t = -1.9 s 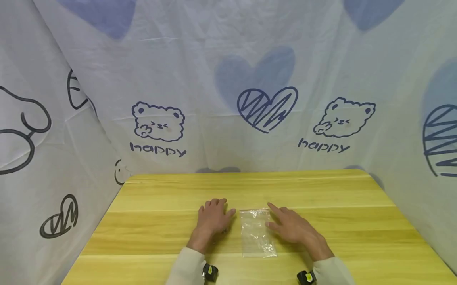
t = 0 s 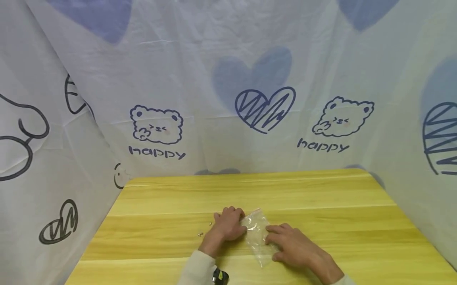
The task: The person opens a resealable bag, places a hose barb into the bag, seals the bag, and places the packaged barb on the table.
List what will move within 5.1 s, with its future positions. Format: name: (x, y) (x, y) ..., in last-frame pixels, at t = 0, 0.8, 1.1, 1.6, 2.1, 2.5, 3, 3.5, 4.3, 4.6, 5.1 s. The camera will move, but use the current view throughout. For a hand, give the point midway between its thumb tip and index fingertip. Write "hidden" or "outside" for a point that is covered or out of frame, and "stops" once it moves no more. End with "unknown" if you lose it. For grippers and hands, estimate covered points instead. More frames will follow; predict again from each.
left hand: (242, 219) (241, 218) (243, 221) (252, 228) (255, 230) (255, 228) (252, 228) (247, 225) (243, 226) stops
right hand: (265, 245) (264, 234) (264, 232) (257, 223) (256, 224) (255, 224) (256, 224) (259, 224) (255, 220) (255, 227) (254, 226)

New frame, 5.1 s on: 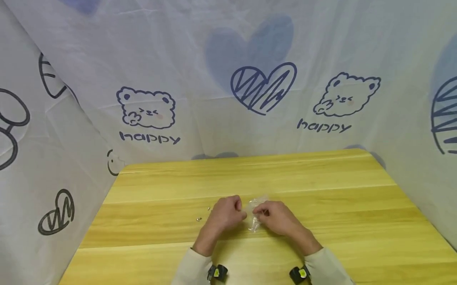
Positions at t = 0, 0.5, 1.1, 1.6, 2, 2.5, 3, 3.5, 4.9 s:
left hand: (239, 210) (243, 211) (242, 215) (244, 213) (240, 213) (243, 213) (243, 209) (215, 201) (210, 205)

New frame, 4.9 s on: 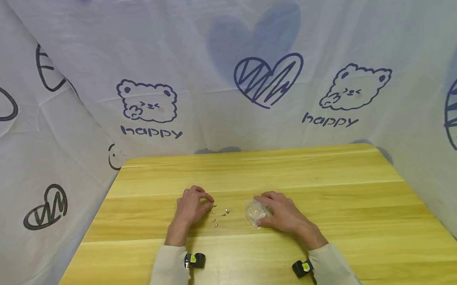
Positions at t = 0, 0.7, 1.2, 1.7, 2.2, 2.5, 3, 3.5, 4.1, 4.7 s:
small metal hose barb: (213, 203) (213, 203) (227, 197) (249, 204) (254, 207) hidden hidden hidden hidden hidden
left hand: (212, 200) (212, 201) (227, 195) (246, 201) (250, 203) (237, 194) (215, 189) (212, 195) (215, 202) (215, 202)

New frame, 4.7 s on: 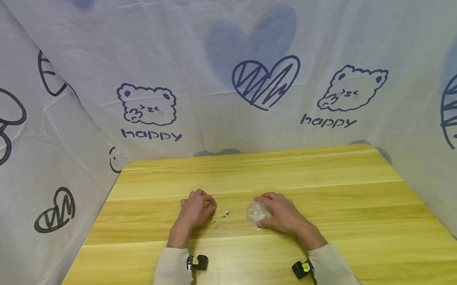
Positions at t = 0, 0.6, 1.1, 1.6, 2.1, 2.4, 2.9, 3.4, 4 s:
small metal hose barb: (215, 207) (220, 206) (236, 205) (251, 208) hidden hidden hidden hidden hidden
left hand: (215, 204) (218, 202) (234, 203) (248, 203) (240, 201) (223, 203) (200, 209) (200, 211) (204, 211)

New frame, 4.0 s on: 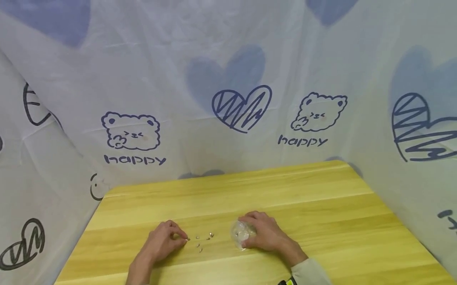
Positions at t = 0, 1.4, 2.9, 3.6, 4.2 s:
small metal hose barb: (187, 240) (189, 239) (201, 229) (239, 228) hidden
left hand: (188, 236) (190, 236) (201, 226) (237, 224) (222, 220)

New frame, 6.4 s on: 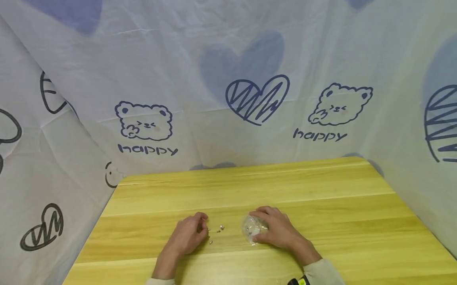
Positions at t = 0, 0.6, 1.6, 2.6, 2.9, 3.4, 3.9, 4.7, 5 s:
small metal hose barb: (208, 228) (234, 219) hidden hidden hidden hidden hidden hidden hidden
small metal hose barb: (209, 238) (209, 238) (209, 238) (209, 238) (209, 238) (209, 238) (209, 229) (209, 225) (213, 219)
left hand: (207, 219) (233, 209) (234, 220) (209, 225) (209, 226) (208, 226) (208, 224) (208, 220) (212, 215)

